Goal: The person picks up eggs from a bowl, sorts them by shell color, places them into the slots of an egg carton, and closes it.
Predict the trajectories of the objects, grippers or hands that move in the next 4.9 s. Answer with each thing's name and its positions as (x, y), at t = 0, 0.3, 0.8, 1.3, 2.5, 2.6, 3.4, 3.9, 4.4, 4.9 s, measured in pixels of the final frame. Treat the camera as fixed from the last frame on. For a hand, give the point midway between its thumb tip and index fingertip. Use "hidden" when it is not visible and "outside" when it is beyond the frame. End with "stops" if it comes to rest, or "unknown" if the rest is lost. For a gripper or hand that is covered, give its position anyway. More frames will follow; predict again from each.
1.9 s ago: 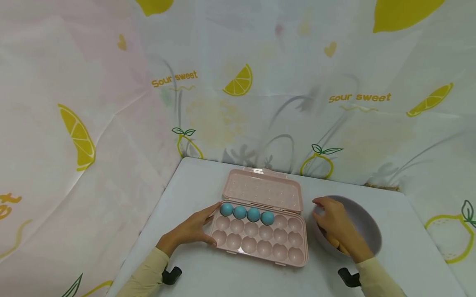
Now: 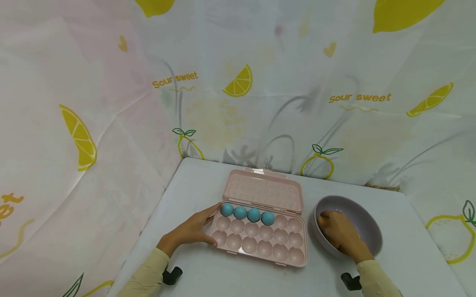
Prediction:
brown egg: (325, 222) (325, 217) (324, 210) (311, 203) (260, 200) (256, 202) (232, 215) (225, 218) (223, 223) (223, 223)
right hand: (317, 222) (320, 221) (320, 211) (306, 203) (253, 201) (250, 202) (225, 217) (220, 221) (219, 224) (219, 225)

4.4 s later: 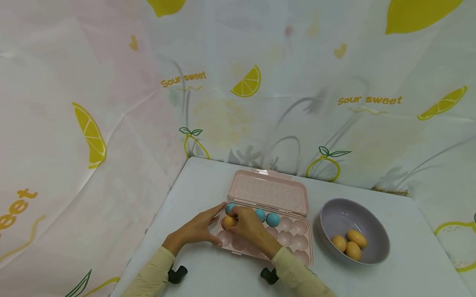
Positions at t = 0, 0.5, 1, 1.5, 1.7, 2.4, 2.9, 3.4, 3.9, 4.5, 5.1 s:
right hand: (224, 224) (224, 225) (224, 223) (237, 221) (247, 219) (293, 215) (328, 218) (347, 228) (349, 229) (355, 235) (352, 234)

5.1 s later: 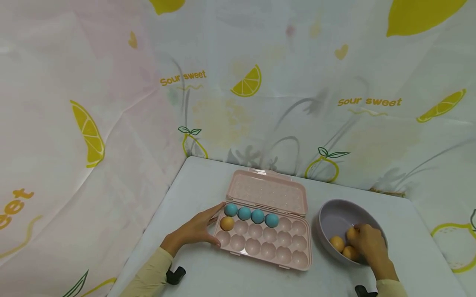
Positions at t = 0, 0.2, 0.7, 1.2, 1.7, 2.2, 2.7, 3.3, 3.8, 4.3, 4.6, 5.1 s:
brown egg: (353, 235) (352, 233) (352, 226) (344, 219) (329, 214) (305, 210) (285, 210) (263, 216) (250, 220) (246, 221) (244, 225) (241, 227)
right hand: (350, 234) (349, 230) (348, 227) (337, 219) (323, 213) (300, 208) (279, 210) (256, 218) (243, 222) (239, 222) (238, 225) (235, 227)

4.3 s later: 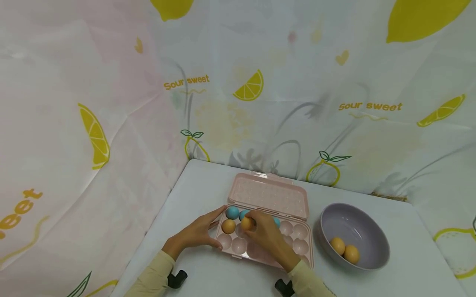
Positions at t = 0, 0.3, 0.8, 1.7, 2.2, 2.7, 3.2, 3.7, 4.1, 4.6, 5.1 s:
right hand: (241, 225) (240, 227) (237, 230) (247, 226) (270, 219) (303, 217) (331, 226) (348, 244) (348, 249) stops

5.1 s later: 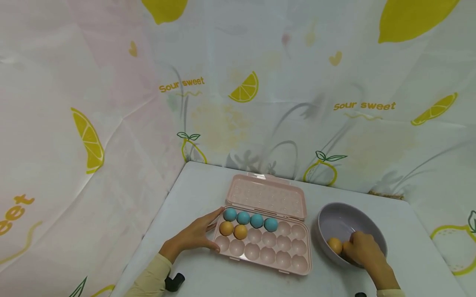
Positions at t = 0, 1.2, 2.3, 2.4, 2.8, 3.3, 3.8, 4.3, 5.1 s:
brown egg: (348, 248) (334, 219) (292, 214) (288, 215) (278, 218) (263, 224) (257, 228) (256, 233) (254, 234)
right hand: (349, 249) (329, 221) (286, 214) (283, 215) (272, 218) (258, 224) (253, 229) (250, 234) (255, 232)

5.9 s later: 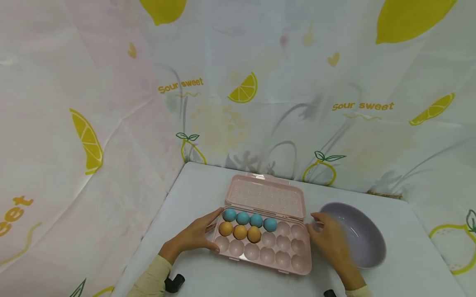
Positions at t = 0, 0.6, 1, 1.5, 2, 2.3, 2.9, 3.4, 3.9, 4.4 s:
brown egg: hidden hidden (339, 248) (339, 246) (340, 247) (339, 245) (338, 235) (334, 225) (315, 218) (292, 221)
right hand: (307, 221) (334, 234) (339, 238) (341, 248) (340, 249) (339, 248) (336, 233) (329, 224) (311, 217) (287, 220)

